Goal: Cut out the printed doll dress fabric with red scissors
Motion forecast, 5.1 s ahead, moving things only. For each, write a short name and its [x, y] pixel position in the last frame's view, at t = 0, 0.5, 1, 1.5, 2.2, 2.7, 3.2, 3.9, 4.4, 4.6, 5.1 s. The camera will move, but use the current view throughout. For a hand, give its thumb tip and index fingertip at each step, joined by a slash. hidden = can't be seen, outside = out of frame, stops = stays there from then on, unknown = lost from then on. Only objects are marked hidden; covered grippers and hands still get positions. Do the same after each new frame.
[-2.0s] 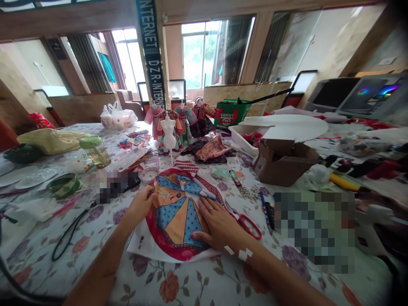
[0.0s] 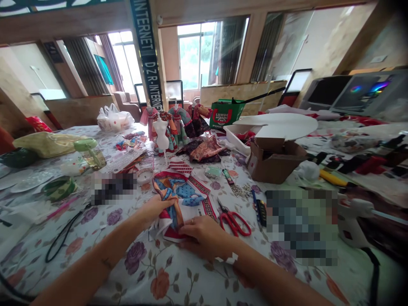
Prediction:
colorful printed doll dress fabric: [180, 202] [177, 193] [176, 195] [179, 194] [180, 195] [177, 193] [176, 192] [176, 192] [175, 194] [176, 194] [174, 191]
left hand: [179, 201]/[178, 196] [175, 189]/[174, 182] [181, 213]/[185, 206] [184, 215]/[185, 210] [182, 213]/[188, 208] [178, 202]/[177, 200] [177, 198]/[178, 196] [165, 195]/[170, 197] [171, 197]/[166, 196] [172, 196]/[173, 199] [174, 198]/[176, 185]
right hand: [181, 243]/[183, 239] [196, 209]/[197, 212] [186, 200]/[189, 201] [184, 205]/[190, 210] [188, 196]/[187, 203] [182, 232]/[183, 202] [198, 203]/[195, 208] unknown

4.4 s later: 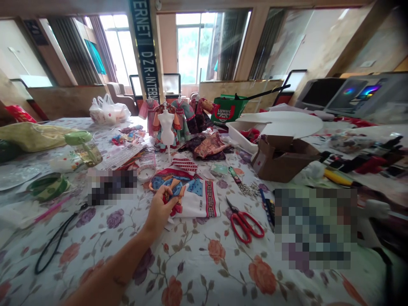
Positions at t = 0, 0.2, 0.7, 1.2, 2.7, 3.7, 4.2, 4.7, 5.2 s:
colorful printed doll dress fabric: [183, 194] [184, 194] [182, 191] hidden [181, 190] [180, 194] [180, 195] [177, 190] [172, 187]
red-handled scissors: [242, 221] [242, 221] [238, 222] [232, 220] [212, 197] [213, 187] [210, 192] [207, 196] [207, 221]
left hand: [179, 197]/[173, 196] [180, 196]/[180, 199] [183, 198]/[183, 184] unknown

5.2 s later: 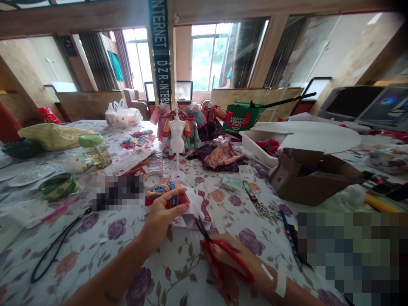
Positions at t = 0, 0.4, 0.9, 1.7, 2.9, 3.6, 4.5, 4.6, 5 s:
left hand: [189, 205]/[185, 189] [191, 206]/[186, 189] [192, 207]/[187, 192] [193, 208]/[187, 191] [193, 209]/[187, 190] [195, 211]/[189, 191] [196, 213]/[190, 191] [196, 213]/[189, 191] [198, 216]/[192, 194]
right hand: [207, 243]/[210, 266] [205, 240]/[210, 266] [202, 239]/[213, 267] [202, 240]/[215, 263] [201, 242]/[213, 264] [202, 238]/[211, 261] [201, 240]/[211, 259] [201, 240]/[211, 260] [203, 234]/[210, 261]

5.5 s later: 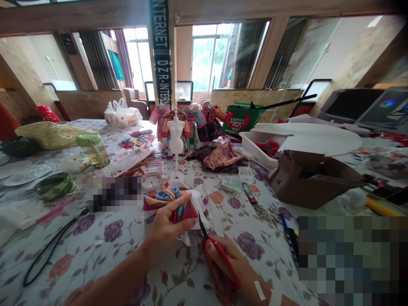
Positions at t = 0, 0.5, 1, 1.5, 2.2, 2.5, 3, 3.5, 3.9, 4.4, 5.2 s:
colorful printed doll dress fabric: [178, 207] [178, 207] [178, 207] [178, 208] [178, 208] [178, 208] [178, 208] [174, 204] [186, 214] [177, 212] [178, 209]
red-handled scissors: [212, 247] [212, 247] [213, 247] [212, 248] [213, 248] [213, 247] [212, 246] [214, 252] [211, 244] [196, 218] [215, 245]
left hand: [196, 219]/[191, 195] [196, 219]/[190, 195] [196, 218]/[190, 195] [197, 219]/[191, 195] [197, 220]/[191, 196] [197, 219]/[190, 195] [196, 218]/[190, 195] [181, 202]/[180, 193] [191, 209]/[197, 212] [179, 199]/[182, 199] [185, 206]/[183, 193]
right hand: [202, 236]/[209, 262] [202, 237]/[209, 261] [204, 236]/[208, 264] [202, 236]/[207, 263] [203, 236]/[207, 263] [203, 235]/[208, 265] [201, 235]/[209, 264] [203, 244]/[210, 267] [209, 237]/[201, 257] [212, 229]/[209, 217] [205, 233]/[209, 254]

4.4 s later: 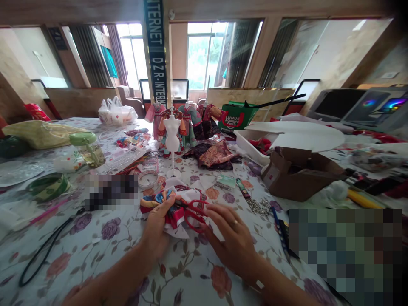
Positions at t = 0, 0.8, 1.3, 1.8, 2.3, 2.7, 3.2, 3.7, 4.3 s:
red-handled scissors: [193, 212] [211, 237] [212, 241] [209, 249] [211, 243] [216, 209] [209, 199] [209, 236] [207, 237]
left hand: [176, 195]/[179, 195] [182, 202]/[180, 190] [185, 206]/[187, 203] [186, 204]/[185, 193] [185, 208]/[182, 188] [185, 204]/[178, 186] [190, 213]/[186, 196] [187, 208]/[184, 192] [188, 209]/[184, 193]
right hand: [208, 222]/[205, 211] [201, 226]/[206, 246] [202, 228]/[203, 257] [200, 233]/[203, 272] [202, 231]/[201, 261] [200, 214]/[206, 200] [208, 199]/[209, 196] [199, 223]/[204, 247] [199, 221]/[199, 249]

